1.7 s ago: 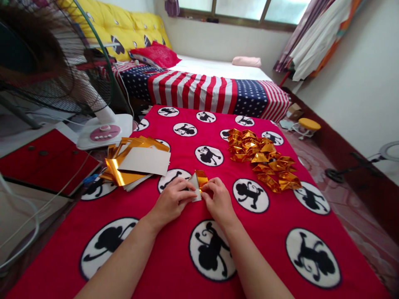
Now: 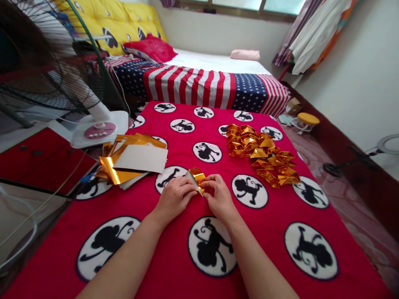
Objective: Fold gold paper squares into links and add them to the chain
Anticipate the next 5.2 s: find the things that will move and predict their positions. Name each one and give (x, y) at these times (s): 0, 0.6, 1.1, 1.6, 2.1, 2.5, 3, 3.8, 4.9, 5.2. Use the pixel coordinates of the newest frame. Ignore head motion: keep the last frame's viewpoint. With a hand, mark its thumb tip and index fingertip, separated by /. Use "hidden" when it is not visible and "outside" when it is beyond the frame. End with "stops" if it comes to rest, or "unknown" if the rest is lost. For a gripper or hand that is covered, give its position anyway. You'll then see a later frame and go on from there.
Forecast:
left hand: (197, 191)/(198, 193) (195, 188)/(196, 191) (194, 188)/(194, 191) (193, 188)/(194, 191) (191, 188)/(194, 190) (184, 188)/(192, 190) (185, 186)/(188, 183) (193, 185)/(197, 184) (191, 190)/(199, 186) (194, 189)/(200, 184)

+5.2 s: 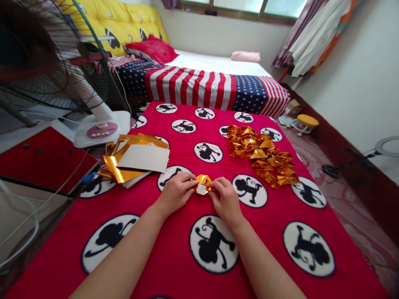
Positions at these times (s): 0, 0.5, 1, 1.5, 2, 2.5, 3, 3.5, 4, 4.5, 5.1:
right hand: (211, 189)/(207, 188) (213, 190)/(207, 192) (214, 186)/(213, 184) (214, 185)/(213, 188) (214, 183)/(213, 186) (213, 182)/(213, 186) stops

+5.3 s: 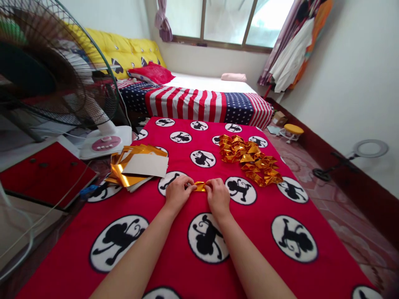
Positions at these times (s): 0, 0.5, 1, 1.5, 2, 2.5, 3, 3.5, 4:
left hand: (195, 186)/(194, 186) (194, 185)/(193, 185) (197, 187)/(198, 185) (198, 190)/(199, 188) (200, 192)/(201, 190) (195, 182)/(193, 183) (196, 183)/(194, 184) (199, 186)/(199, 187) (197, 184)/(198, 184)
right hand: (208, 185)/(206, 185) (208, 186)/(206, 187) (205, 186)/(203, 187) (204, 188)/(202, 190) (202, 190)/(200, 193) (202, 189)/(202, 187) (204, 188)/(201, 191) (200, 190)/(200, 192) (208, 185)/(208, 190)

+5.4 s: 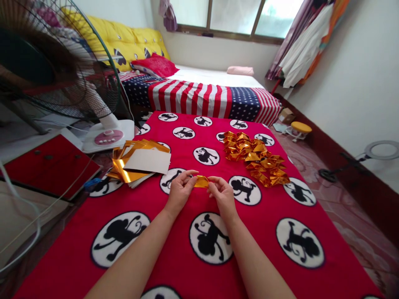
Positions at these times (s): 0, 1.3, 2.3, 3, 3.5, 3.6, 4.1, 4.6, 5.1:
left hand: (198, 177)/(198, 173) (194, 175)/(197, 172) (197, 180)/(196, 186) (201, 184)/(200, 184) (197, 182)/(196, 183) (195, 181)/(195, 182) (197, 181)/(197, 180) (194, 184)/(197, 179) (191, 185)/(199, 183)

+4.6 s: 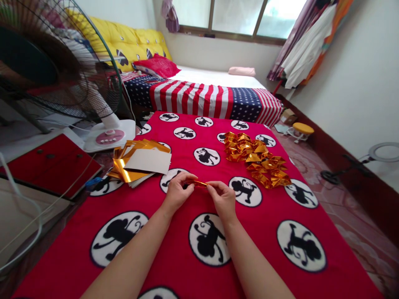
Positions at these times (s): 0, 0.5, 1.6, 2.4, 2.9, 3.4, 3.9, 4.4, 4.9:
left hand: (194, 184)/(197, 179) (191, 185)/(199, 183) (196, 182)/(193, 186) (198, 181)/(193, 188) (198, 179)/(192, 188) (199, 179)/(195, 190) stops
right hand: (209, 185)/(206, 184) (209, 188)/(205, 185) (210, 185)/(207, 187) (209, 185)/(207, 189) (207, 184)/(207, 190) (210, 183)/(209, 191) stops

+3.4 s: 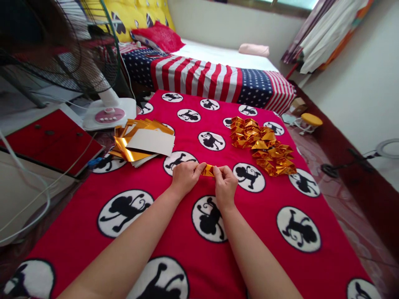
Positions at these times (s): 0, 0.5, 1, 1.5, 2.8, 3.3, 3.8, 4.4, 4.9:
gold foil paper piece: (208, 170) (208, 171) (208, 171) (208, 171) (208, 171) (208, 171) (208, 171) (209, 168) (212, 158)
right hand: (216, 167)/(214, 174) (216, 167)/(214, 176) (216, 167)/(216, 176) (218, 167)/(216, 176) (216, 168)/(215, 175) (216, 168)/(214, 174) (217, 167)/(215, 173) (221, 165)/(217, 170) (226, 163)/(223, 163)

